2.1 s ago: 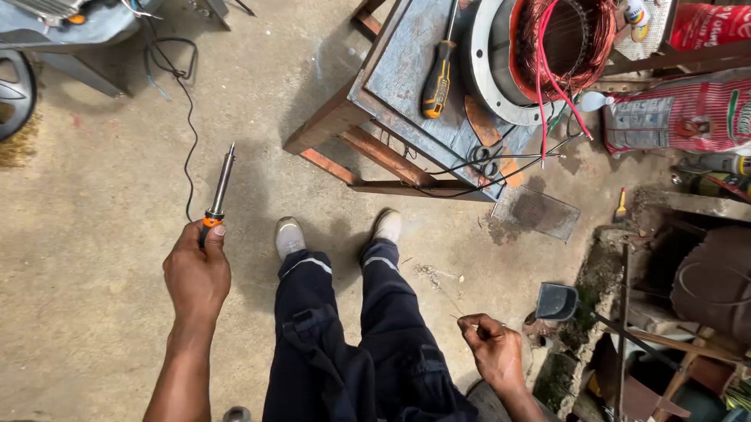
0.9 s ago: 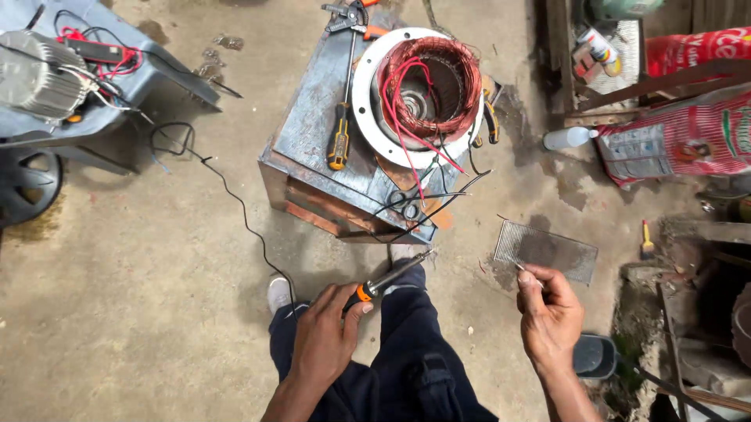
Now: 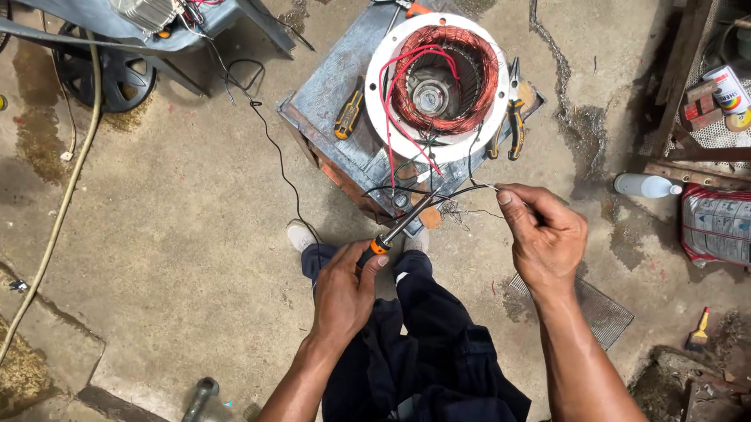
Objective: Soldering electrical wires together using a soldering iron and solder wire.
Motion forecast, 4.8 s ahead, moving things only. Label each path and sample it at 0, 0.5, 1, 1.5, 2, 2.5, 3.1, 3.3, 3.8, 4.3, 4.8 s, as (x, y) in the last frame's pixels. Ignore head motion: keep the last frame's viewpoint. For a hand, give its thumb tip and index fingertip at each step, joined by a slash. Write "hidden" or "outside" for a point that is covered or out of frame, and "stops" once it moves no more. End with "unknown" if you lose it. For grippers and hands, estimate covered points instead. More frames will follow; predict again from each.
orange and black soldering iron: (388, 237) (417, 225) (425, 232) (394, 245) (397, 238) stops
thin solder wire: (490, 188) (488, 190) (485, 193) (483, 196) (481, 196) (479, 193) stops
left hand: (387, 258)/(382, 245) (404, 248)/(404, 232) (413, 256)/(411, 234) (387, 263)/(385, 250) (389, 257)/(384, 245) stops

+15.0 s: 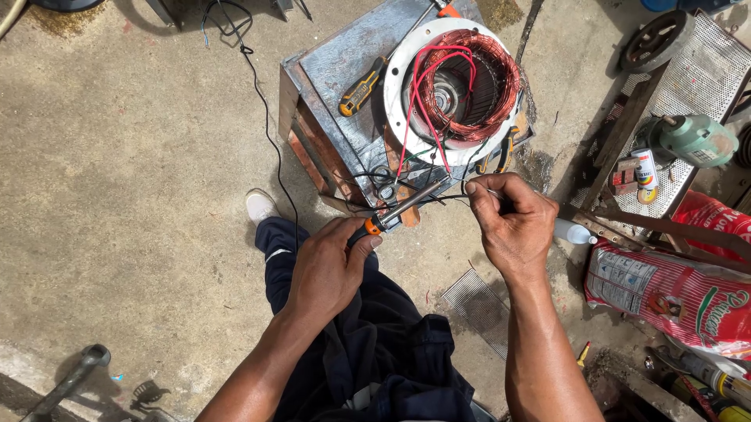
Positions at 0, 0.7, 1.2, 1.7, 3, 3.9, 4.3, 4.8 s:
orange and black soldering iron: (383, 219) (384, 219) (385, 218) (385, 218) (387, 219) (384, 217) (383, 221) (265, 260)
thin solder wire: (464, 181) (467, 181) (465, 182) (465, 182) (462, 183) (474, 187) (479, 203) (494, 318)
left hand: (377, 235)/(370, 220) (377, 234)/(372, 222) (378, 232)/(374, 220) (377, 233)/(374, 220) (380, 232)/(375, 218) (374, 234)/(371, 217) (378, 232)/(370, 216) (257, 281)/(257, 264)
right hand: (469, 187)/(473, 191) (474, 186)/(474, 190) (472, 188)/(474, 192) (473, 187)/(474, 191) (469, 188)/(472, 192) (480, 191)/(482, 195) (486, 201)/(490, 205) (504, 328)/(495, 320)

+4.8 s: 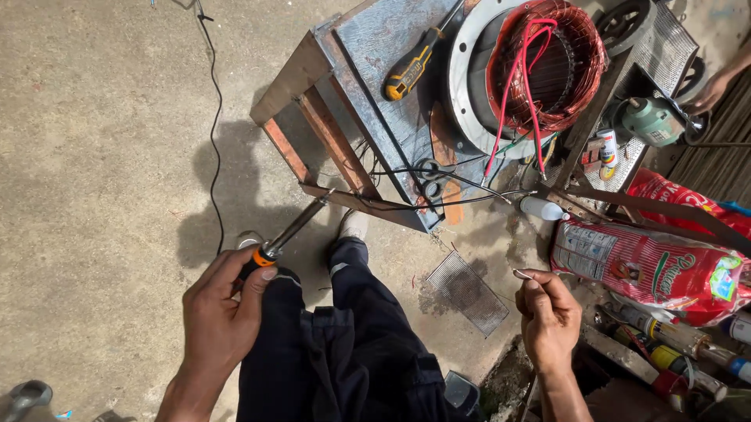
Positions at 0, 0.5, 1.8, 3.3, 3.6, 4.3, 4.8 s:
orange and black soldering iron: (275, 246) (168, 201) (377, 235) (388, 213) stops
thin solder wire: (519, 273) (452, 335) (498, 178) (465, 159) stops
left hand: (269, 271)/(266, 251) (161, 220)/(153, 218) (372, 258)/(364, 244) (384, 232)/(374, 216) stops
right hand: (530, 282)/(520, 275) (459, 343)/(456, 338) (512, 185)/(516, 186) (477, 160)/(482, 163) stops

